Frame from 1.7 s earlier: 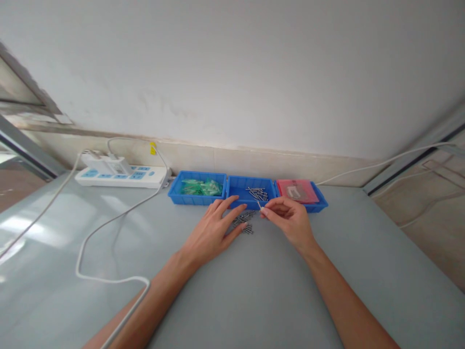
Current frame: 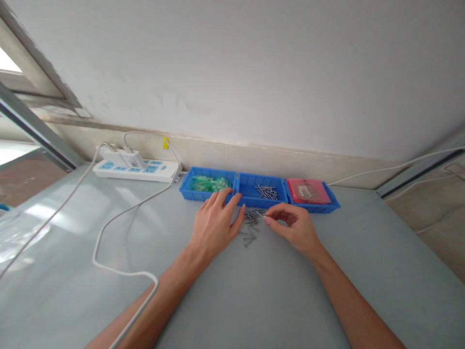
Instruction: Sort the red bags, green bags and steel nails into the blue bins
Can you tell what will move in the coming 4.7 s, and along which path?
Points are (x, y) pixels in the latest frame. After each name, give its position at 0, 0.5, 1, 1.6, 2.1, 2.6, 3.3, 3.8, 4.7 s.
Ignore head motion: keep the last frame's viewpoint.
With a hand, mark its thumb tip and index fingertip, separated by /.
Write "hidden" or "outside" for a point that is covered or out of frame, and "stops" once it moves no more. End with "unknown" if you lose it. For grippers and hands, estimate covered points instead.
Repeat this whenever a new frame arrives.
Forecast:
steel nail: (263, 218) (279, 190) hidden hidden hidden hidden hidden hidden hidden
steel nail: hidden hidden (263, 212) (280, 195) hidden hidden hidden hidden hidden
steel nail: hidden hidden hidden hidden hidden (261, 215) (278, 198) hidden hidden
left hand: (243, 207)/(241, 196) (250, 217)/(254, 201) (249, 217)/(254, 203) (250, 218)/(256, 204) (251, 218)/(256, 206) (258, 248)/(258, 217) (259, 260)/(261, 218) (259, 251)/(259, 222) (258, 239)/(260, 225)
right hand: (265, 219)/(266, 218) (288, 194)/(288, 187) (271, 218)/(262, 216) (286, 195)/(284, 192) (281, 205)/(274, 202) (264, 219)/(256, 214) (285, 198)/(287, 196) (290, 193)/(289, 194) (271, 206)/(271, 203)

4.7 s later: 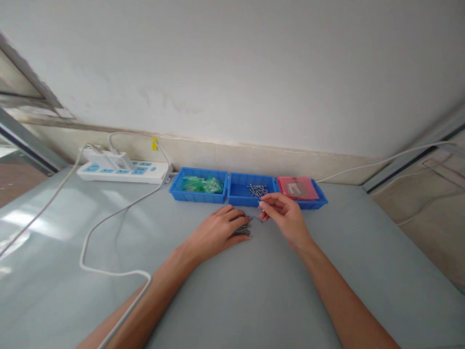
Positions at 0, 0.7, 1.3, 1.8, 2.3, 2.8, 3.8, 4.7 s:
steel nail: (260, 202) (265, 190) hidden hidden hidden hidden hidden hidden
steel nail: (257, 219) (257, 219) (257, 219) (257, 219) (252, 219) (266, 194) hidden hidden
steel nail: hidden hidden hidden hidden hidden hidden (253, 209) (273, 228)
left hand: (249, 238)/(251, 225) (249, 238)/(250, 224) (246, 224)/(242, 218) (244, 224)/(242, 221) (244, 224)/(242, 222) (243, 223)/(242, 221) stops
right hand: (260, 205)/(261, 202) (275, 193)/(271, 189) (260, 218)/(253, 213) (263, 217)/(255, 211) (258, 218)/(253, 212) (271, 196)/(275, 195) (255, 214)/(255, 207) (273, 206)/(269, 197)

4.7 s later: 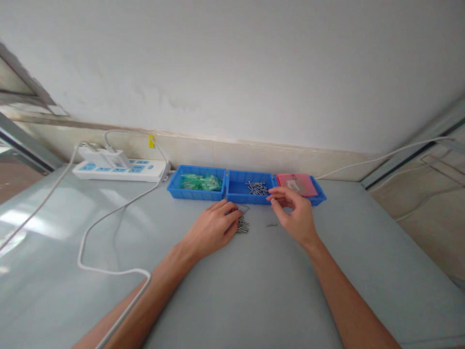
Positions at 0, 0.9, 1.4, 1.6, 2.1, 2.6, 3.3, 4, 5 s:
steel nail: (272, 225) (272, 225) (258, 223) (258, 219) (258, 200) hidden hidden hidden hidden
steel nail: hidden hidden hidden hidden hidden hidden (252, 212) (259, 199) hidden
right hand: (272, 203)/(267, 194) (264, 244)/(251, 242) (263, 229)/(263, 229) (264, 225)/(264, 223) (259, 202)/(272, 207) (257, 207)/(253, 204) (257, 213)/(247, 210) (261, 200)/(266, 197) (252, 217)/(246, 210)

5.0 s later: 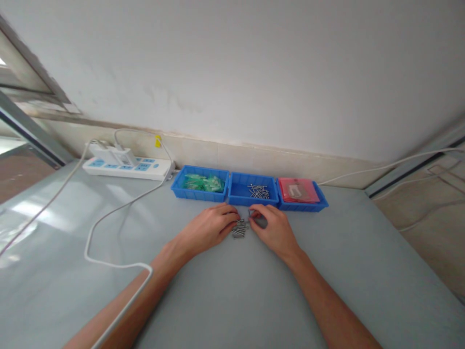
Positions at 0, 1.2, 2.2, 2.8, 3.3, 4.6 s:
steel nail: hidden hidden (252, 218) (250, 227) (265, 200) hidden
right hand: (253, 219)/(247, 212) (273, 199)/(275, 186) (259, 213)/(259, 207) (256, 228)/(248, 217) (266, 202)/(272, 196) (265, 202)/(265, 200)

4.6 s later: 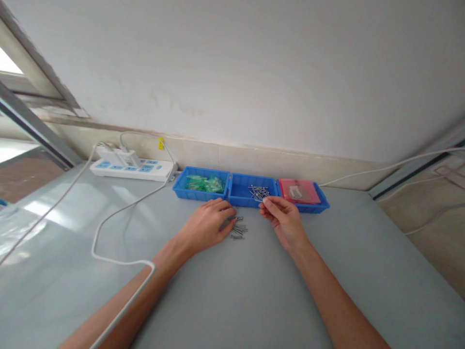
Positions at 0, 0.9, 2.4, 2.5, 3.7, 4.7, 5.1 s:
steel nail: hidden hidden (241, 206) (242, 207) (263, 199) hidden hidden
left hand: (236, 219)/(236, 218) (236, 214)/(238, 217) (240, 206)/(240, 208) (238, 207)/(240, 208) (231, 213)/(234, 215) (224, 219)/(231, 221) (232, 217)/(235, 221)
right hand: (264, 201)/(265, 200) (282, 193)/(281, 189) (258, 213)/(253, 210) (258, 212)/(253, 209) (269, 203)/(265, 198) (252, 218)/(243, 213) (252, 218)/(243, 213)

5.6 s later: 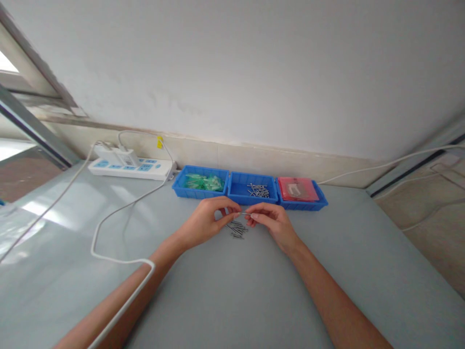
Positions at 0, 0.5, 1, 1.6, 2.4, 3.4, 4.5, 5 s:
left hand: (238, 213)/(241, 213) (230, 222)/(233, 225) (234, 214)/(236, 218) (239, 218)/(239, 215) (233, 218)/(230, 224) (238, 218)/(238, 222) (236, 220)/(238, 224) (237, 217)/(239, 219)
right hand: (250, 216)/(246, 214) (259, 210)/(256, 192) (252, 217)/(247, 207) (251, 216)/(249, 212) (256, 212)/(255, 193) (247, 221)/(244, 215) (254, 215)/(251, 202) (252, 219)/(248, 212)

